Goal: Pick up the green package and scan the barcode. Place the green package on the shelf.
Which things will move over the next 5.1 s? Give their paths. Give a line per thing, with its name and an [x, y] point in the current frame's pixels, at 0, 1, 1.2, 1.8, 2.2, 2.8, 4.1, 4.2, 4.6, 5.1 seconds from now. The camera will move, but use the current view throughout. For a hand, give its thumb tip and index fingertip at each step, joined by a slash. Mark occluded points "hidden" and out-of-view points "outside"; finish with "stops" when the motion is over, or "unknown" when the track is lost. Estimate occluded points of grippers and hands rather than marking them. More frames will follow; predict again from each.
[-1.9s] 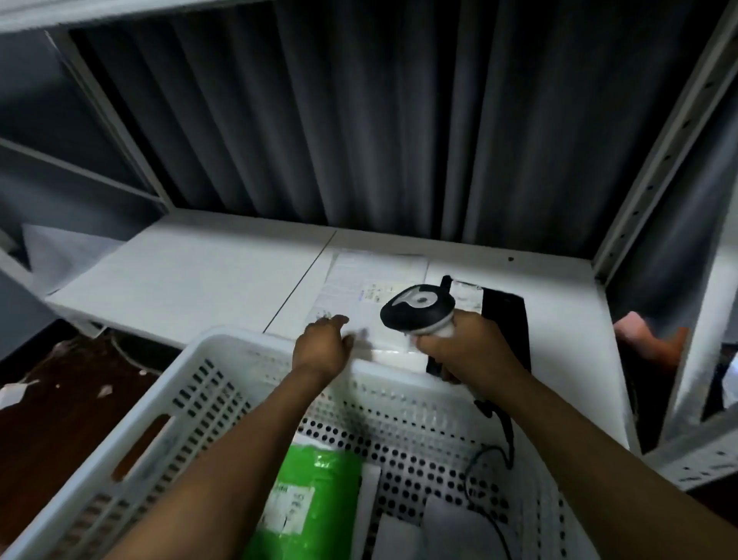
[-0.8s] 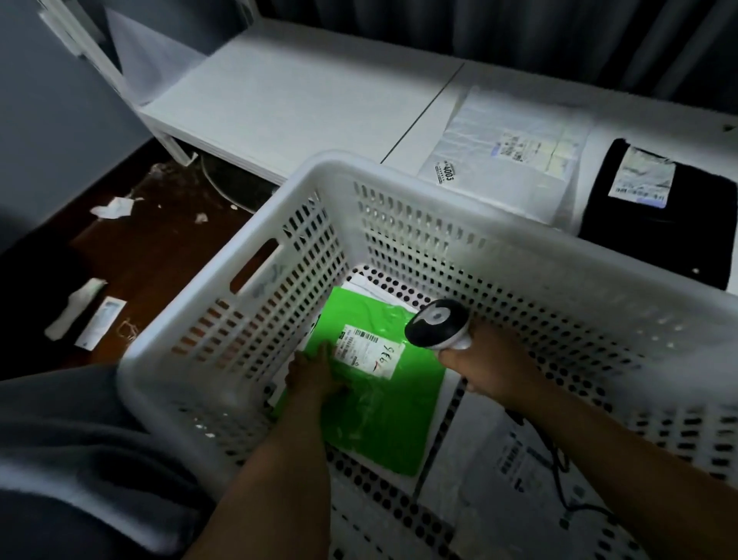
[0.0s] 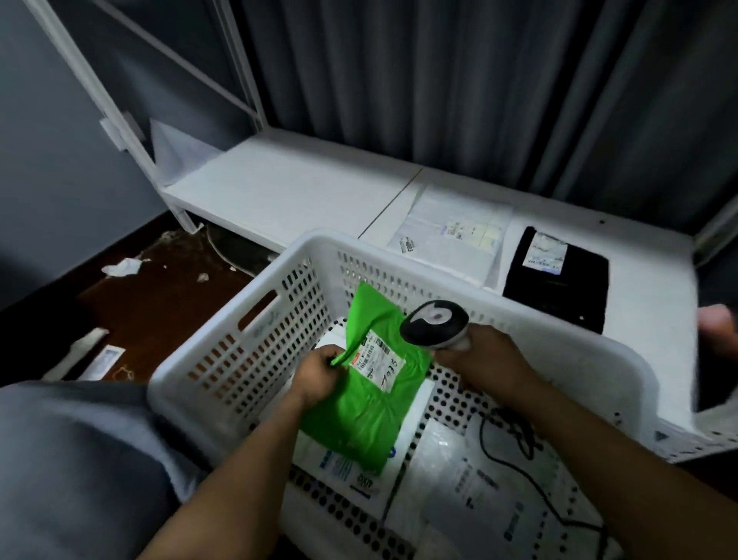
handheld barcode scanner: [436, 327] [555, 233] [555, 224] [536, 226] [575, 218] [590, 235] [525, 225] [511, 238] [439, 314] [376, 349]
green plastic mailer: [369, 379] [421, 289] [411, 298] [344, 250] [364, 257] [422, 254] [460, 232] [463, 241] stops
white mailer with blue Deeyeo logo: [357, 468] [357, 468] [357, 468] [357, 468] [357, 468] [357, 468] [357, 468] [357, 468] [357, 468] [351, 378]
left hand: [341, 371]/[348, 369] [335, 248]/[330, 224] [348, 268]/[342, 251] [326, 255]/[318, 254] [334, 264]/[328, 254] [386, 243]/[380, 230] [419, 202]/[422, 185] [420, 217]/[426, 200] [332, 365]/[325, 347] [314, 407]/[292, 384]
right hand: [432, 352]/[439, 350] [512, 266]/[528, 243] [514, 254]/[523, 234] [506, 268]/[510, 282] [543, 266]/[551, 279] [573, 267]/[579, 278] [519, 246]/[525, 253] [508, 259]/[514, 267] [439, 335]/[444, 335] [377, 366]/[386, 371]

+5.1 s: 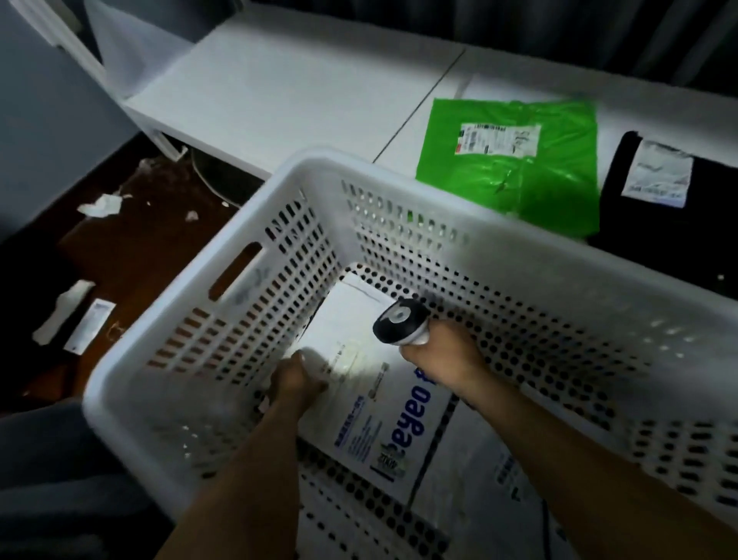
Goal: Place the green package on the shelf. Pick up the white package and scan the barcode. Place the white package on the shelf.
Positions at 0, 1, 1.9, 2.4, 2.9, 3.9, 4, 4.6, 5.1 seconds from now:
handheld barcode scanner: [402, 323] [542, 319] hidden outside hidden outside outside [714, 134] [504, 259]
white mailer with blue Deeyeo logo: [369, 387] [405, 359] [542, 267] [394, 305] [395, 285] [483, 151] [483, 129] [518, 134] [547, 151]
left hand: [327, 381]/[301, 352] [306, 340]/[328, 294] [317, 283]/[205, 188] [212, 260]/[177, 224] [185, 257]/[150, 221] [368, 139]/[340, 128] [394, 123]/[363, 120] [475, 159]/[442, 161] [379, 303]/[376, 290]
right hand: [404, 347]/[416, 353] [522, 400]/[518, 320] unknown

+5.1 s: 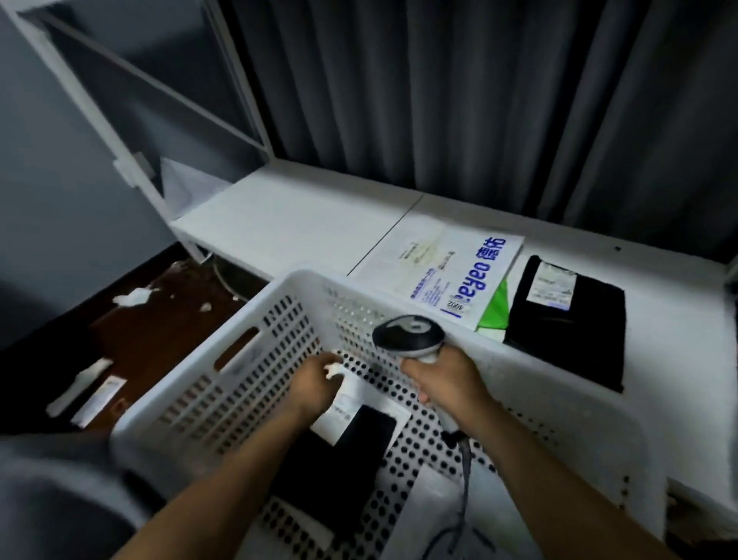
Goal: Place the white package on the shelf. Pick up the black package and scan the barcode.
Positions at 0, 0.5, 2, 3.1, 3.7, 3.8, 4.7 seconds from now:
handheld barcode scanner: [411, 337] [377, 403] [518, 339] [571, 304] [520, 374] [521, 373] [593, 319]
black mailer with white label: [337, 462] [330, 460] [402, 367] [408, 341] [330, 326] [325, 329] [370, 343]
left hand: [341, 373]/[340, 364] [311, 441]/[289, 414] [274, 308]/[274, 297] [317, 353]/[302, 297] [252, 339]/[243, 291] [250, 338]/[240, 290] [307, 338]/[301, 306]
right hand: [400, 360]/[408, 368] [371, 420]/[380, 423] [484, 418]/[503, 308] [514, 328]/[512, 328] [541, 417]/[572, 423] [543, 418]/[576, 424] [586, 369]/[616, 385]

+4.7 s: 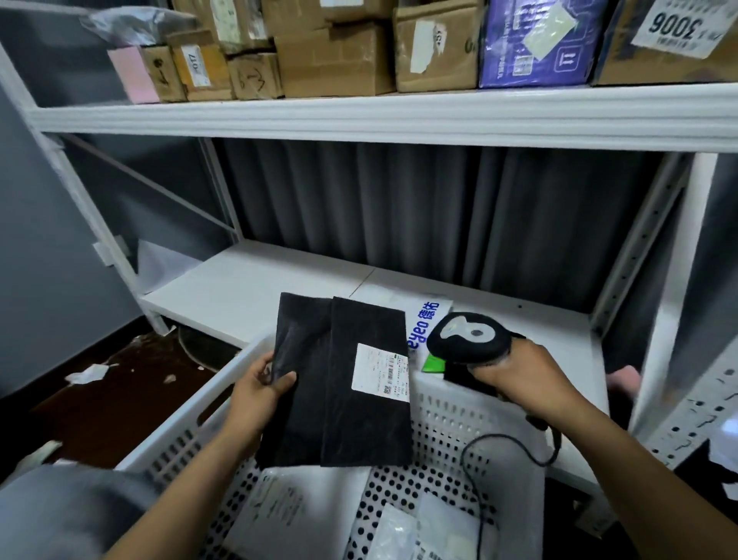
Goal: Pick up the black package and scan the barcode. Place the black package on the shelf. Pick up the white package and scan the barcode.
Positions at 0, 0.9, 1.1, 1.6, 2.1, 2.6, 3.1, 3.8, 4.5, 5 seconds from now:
handheld barcode scanner: [469, 339] [467, 307] [459, 314] [388, 372] [339, 443] [344, 448] [361, 401] [464, 340] [407, 358] [411, 356]
black mailer with white label: [340, 381] [389, 308] [392, 314] [390, 324] stops
white padded envelope: [300, 510] [300, 510] [300, 510] [300, 510] [309, 485] [316, 487] [297, 426] [338, 409] [291, 378] [284, 374]
left hand: [297, 373]/[292, 351] [380, 318]/[366, 315] [383, 329]/[377, 324] [311, 419]/[310, 407] [276, 497]/[255, 473] [275, 499]/[260, 483] [257, 419]/[270, 392] [273, 390]/[235, 339] [252, 379]/[241, 355] [248, 379]/[236, 354]
right hand: [471, 370]/[483, 374] [458, 322]/[463, 329] [450, 330]/[454, 334] [383, 392]/[392, 398] [338, 461]/[346, 463] [343, 463]/[350, 466] [355, 431]/[367, 417] [441, 372]/[443, 365] [393, 384]/[398, 397] [400, 386]/[406, 403]

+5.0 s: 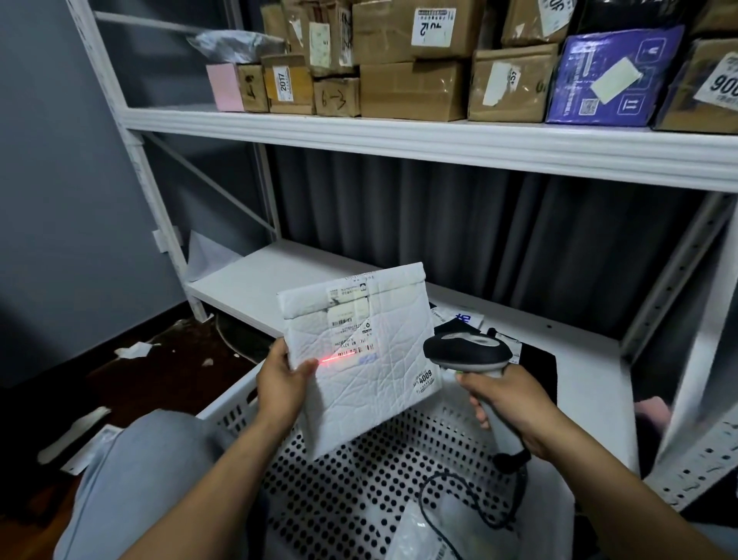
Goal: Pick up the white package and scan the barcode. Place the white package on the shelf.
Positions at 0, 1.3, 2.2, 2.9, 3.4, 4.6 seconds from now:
handheld barcode scanner: [468, 352] [489, 316] [474, 399] [461, 387] [454, 392] [449, 351]
white padded envelope: [360, 356] [427, 309] [428, 330] stops
small grey-white mailer with barcode label: [467, 533] [467, 533] [467, 533] [462, 559] [397, 493] [418, 384]
left hand: [314, 361]/[306, 337] [402, 332]/[398, 322] [405, 482]/[400, 472] [428, 555]/[421, 549] [366, 467]/[367, 471] [364, 372]/[368, 371]
right hand: [457, 378]/[462, 393] [481, 329]/[490, 335] [474, 412]/[481, 421] [464, 402]/[473, 406] [455, 412]/[461, 405] [447, 381]/[443, 376]

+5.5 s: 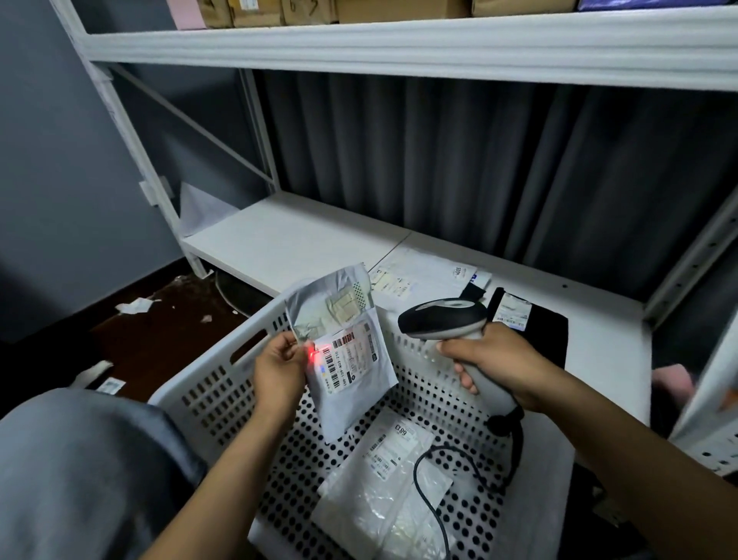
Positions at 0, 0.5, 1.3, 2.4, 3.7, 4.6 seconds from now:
handheld barcode scanner: [445, 321] [489, 296] [608, 281] [442, 381] [483, 342] [659, 292]
small grey-white mailer with barcode label: [343, 350] [400, 323] [527, 301] [512, 324] [512, 324] hidden
narrow glossy white bubble mailer: [371, 479] [371, 479] [371, 479] [380, 473] [388, 397] [524, 304]
left hand: [308, 344]/[314, 345] [344, 320]/[349, 325] [487, 291]/[491, 291] [375, 435]/[373, 412] [340, 386]/[348, 382] [431, 327]/[421, 303]
right hand: [438, 346]/[449, 362] [475, 319]/[485, 331] [589, 295]/[592, 305] [439, 399]/[446, 399] [468, 376]/[467, 362] [607, 300]/[601, 302]

